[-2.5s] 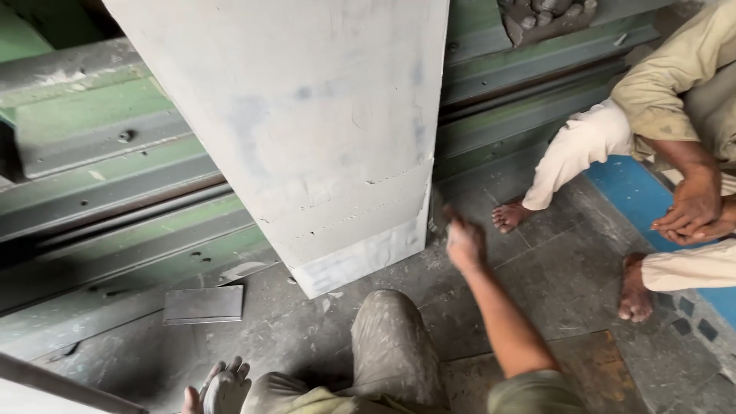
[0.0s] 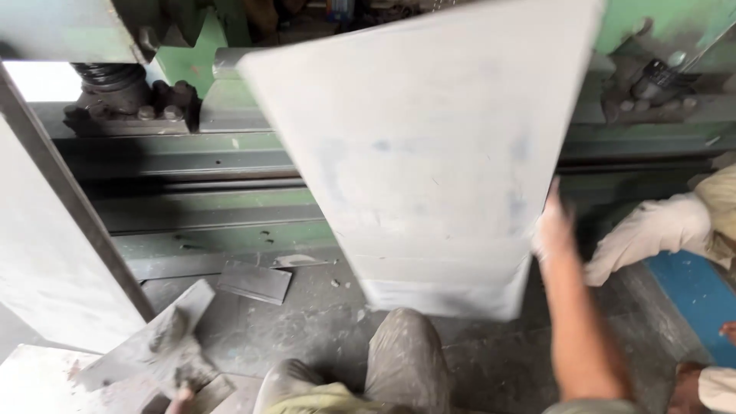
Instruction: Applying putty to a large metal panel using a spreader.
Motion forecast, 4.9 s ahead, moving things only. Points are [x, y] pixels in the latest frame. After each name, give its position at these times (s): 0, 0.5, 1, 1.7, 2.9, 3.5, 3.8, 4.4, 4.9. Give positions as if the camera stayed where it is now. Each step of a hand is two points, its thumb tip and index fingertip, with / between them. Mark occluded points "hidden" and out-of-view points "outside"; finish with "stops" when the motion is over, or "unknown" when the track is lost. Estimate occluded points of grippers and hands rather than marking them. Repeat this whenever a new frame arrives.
large grey metal panel: [428, 167] [509, 204] [432, 181] [389, 171] stops
T-shaped putty spreader: hidden hidden [191, 385] [353, 292] [524, 159] [373, 156] [338, 205] [333, 295] [333, 364]
right hand: [555, 177]/[528, 181] [382, 248]/[405, 231] [323, 258]/[324, 256] [357, 326]/[346, 297] [545, 183]/[519, 175] [352, 202]/[358, 165] [319, 242]/[330, 209] [352, 325]/[336, 302] [357, 368]/[329, 371]

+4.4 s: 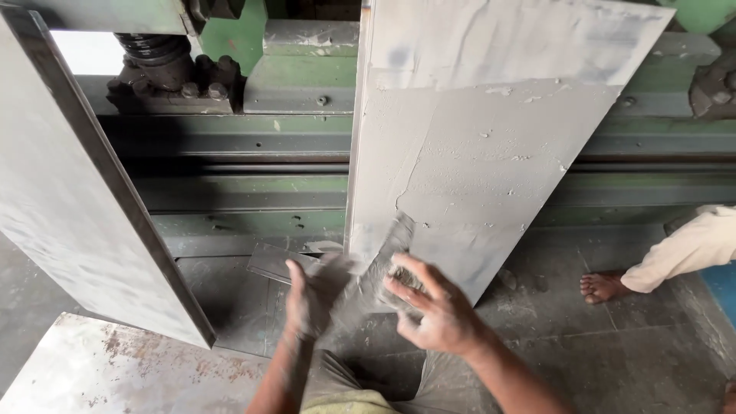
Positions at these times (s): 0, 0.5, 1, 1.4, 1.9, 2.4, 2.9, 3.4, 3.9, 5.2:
T-shaped putty spreader: [382, 274] [374, 342] [402, 90] [368, 257] [410, 347] [403, 337] [433, 158] [411, 296] [432, 286] [428, 280]
left hand: [287, 260]/[341, 255] [304, 240]/[361, 221] [320, 258]/[364, 250] [236, 294]/[273, 267] [399, 250]/[422, 232] [310, 221]/[384, 201] [295, 261]/[347, 241] [331, 277]/[378, 263] [361, 236]/[434, 233] [338, 259]/[379, 250]
right hand: [399, 305]/[388, 282] [398, 346]/[372, 349] [379, 143]/[380, 95] [359, 289]/[359, 259] [445, 391]/[418, 340] [413, 339]/[402, 305] [415, 186]/[433, 147] [414, 314]/[400, 280] [457, 322]/[442, 293] [427, 307]/[428, 278]

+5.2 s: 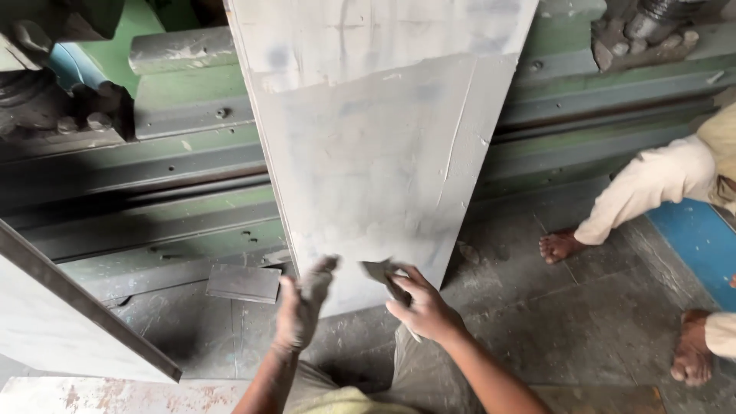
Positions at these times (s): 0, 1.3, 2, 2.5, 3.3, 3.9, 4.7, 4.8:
T-shaped putty spreader: [385, 276] [493, 16] [422, 249] [349, 275] [479, 78] [489, 224] [488, 129] [528, 61]
left hand: [280, 276]/[329, 256] [294, 258]/[375, 238] [288, 259]/[330, 235] [279, 284]/[321, 282] [278, 311]/[327, 309] [294, 303]/[338, 279] [279, 309]/[311, 312] [288, 306]/[322, 309]
right hand: [389, 303]/[385, 275] [490, 67]/[515, 17] [423, 277]/[427, 249] [381, 291]/[349, 274] [490, 111]/[470, 110] [491, 232]/[494, 206] [529, 128]/[493, 138] [564, 41]/[525, 55]

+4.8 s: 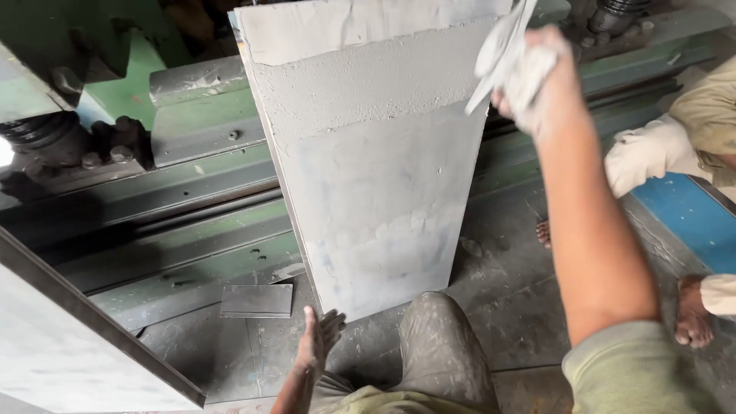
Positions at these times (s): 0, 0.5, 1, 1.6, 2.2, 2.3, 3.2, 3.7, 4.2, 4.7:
T-shaped putty spreader: [504, 55] [334, 75] [317, 75] [294, 76] [494, 69] [487, 101] [317, 186] [374, 115] [510, 118] [423, 307]
left hand: [304, 308]/[335, 309] [377, 220]/[400, 219] [394, 239]/[404, 228] [364, 273]/[394, 280] [271, 311]/[297, 297] [300, 283]/[322, 264] [143, 333]/[203, 268] [351, 263]/[391, 252] [295, 301]/[327, 283] [389, 252]/[415, 220]
right hand: [533, 35]/[501, 50] [313, 36]/[358, 16] unknown

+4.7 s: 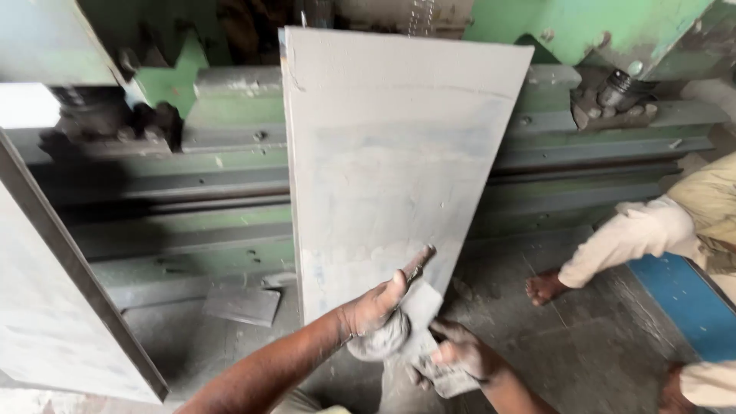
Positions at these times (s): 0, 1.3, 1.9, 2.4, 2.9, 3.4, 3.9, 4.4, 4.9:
T-shaped putty spreader: [416, 336] [319, 73] [540, 90] [650, 60] [560, 71] [341, 51] [331, 312] [348, 363] [363, 304]
left hand: [395, 273]/[423, 247] [288, 307]/[347, 290] [258, 316]/[302, 302] [246, 342]/[291, 323] [243, 357]/[287, 335] [245, 327]/[289, 304] [213, 323]/[248, 294] [324, 298]/[369, 298] [287, 273]/[351, 264]
right hand: [438, 355]/[406, 322] [351, 106]/[317, 96] [560, 123]/[529, 114] [598, 76]/[613, 60] [524, 75]/[527, 68] [321, 95]/[343, 68] [333, 332]/[333, 314] [372, 371]/[346, 346] [403, 336]/[381, 304]

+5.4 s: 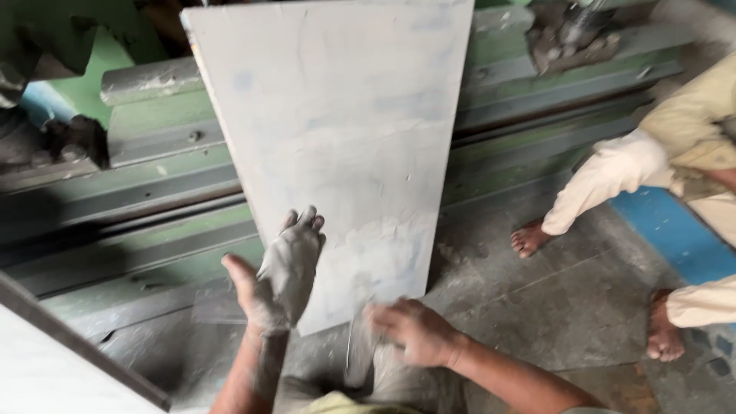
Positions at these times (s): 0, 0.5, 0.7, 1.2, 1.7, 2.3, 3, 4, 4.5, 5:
T-shaped putty spreader: [362, 343] [336, 316] [430, 134] [352, 86] [203, 105] [323, 299] [433, 112] [326, 305] [326, 350] [426, 146]
left hand: [225, 260]/[303, 215] [268, 267]/[319, 259] [226, 292]/[293, 272] [272, 289]/[330, 282] [254, 270]/[300, 246] [253, 268]/[311, 245] [254, 323]/[293, 317] [236, 342]/[273, 289] [265, 286]/[293, 268] [257, 321]/[289, 317]
right hand: [385, 343]/[361, 334] [379, 329]/[338, 320] [459, 130]/[427, 138] [344, 53]/[379, 39] [149, 113]/[198, 71] [341, 321]/[317, 284] [431, 83]/[424, 87] [335, 325]/[311, 288] [366, 326]/[341, 331] [416, 140]/[429, 136]

